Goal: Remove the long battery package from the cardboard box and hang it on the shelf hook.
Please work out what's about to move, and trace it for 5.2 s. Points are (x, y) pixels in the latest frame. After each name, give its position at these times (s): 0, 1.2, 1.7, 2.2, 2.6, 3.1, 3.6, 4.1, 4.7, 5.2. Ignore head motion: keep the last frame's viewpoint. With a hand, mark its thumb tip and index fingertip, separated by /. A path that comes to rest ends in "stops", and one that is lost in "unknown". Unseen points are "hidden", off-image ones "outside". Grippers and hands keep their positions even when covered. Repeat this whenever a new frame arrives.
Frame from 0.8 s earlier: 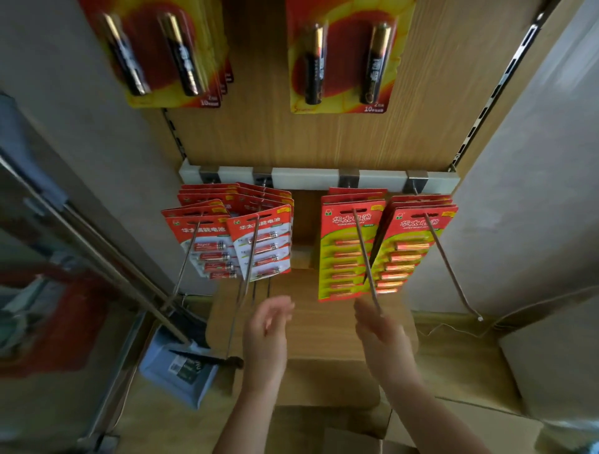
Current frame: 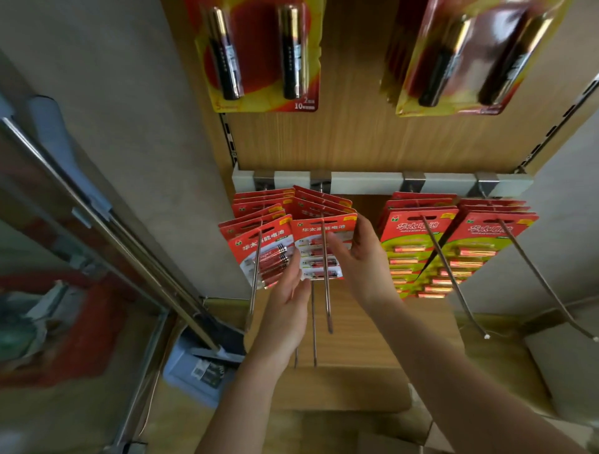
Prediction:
red and gold two-battery packs: (260, 47) (260, 47) (260, 47) (260, 47) (260, 47) (260, 47) (276, 30) (280, 48) (237, 65) (237, 65)
red and gold two-battery packs: (473, 54) (473, 54) (473, 54) (473, 54) (473, 54) (473, 54) (473, 54) (473, 54) (473, 54) (438, 55)
left hand: (311, 269)/(300, 237) (242, 254)/(235, 218) (244, 228)/(244, 202) (249, 242)/(251, 221) (250, 236)/(248, 215) (180, 188)/(178, 156) outside outside outside outside
right hand: (325, 232)/(339, 212) (278, 233)/(280, 193) (280, 222)/(284, 218) (284, 214)/(277, 202) (283, 210)/(276, 200) (350, 179)/(334, 133) outside outside (582, 115)/(580, 72) outside

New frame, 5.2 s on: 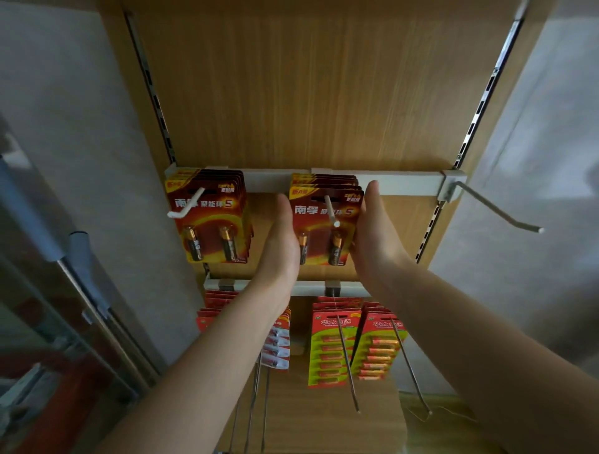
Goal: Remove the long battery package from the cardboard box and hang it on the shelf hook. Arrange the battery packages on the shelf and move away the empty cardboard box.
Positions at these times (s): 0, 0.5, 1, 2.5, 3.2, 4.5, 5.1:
red and gold two-battery packs: (326, 222) (307, 223) (307, 223) hidden hidden hidden hidden
left hand: (286, 191)/(308, 189) (294, 282)/(308, 285) outside outside unknown
right hand: (366, 181)/(324, 192) (393, 293)/(380, 283) outside outside unknown

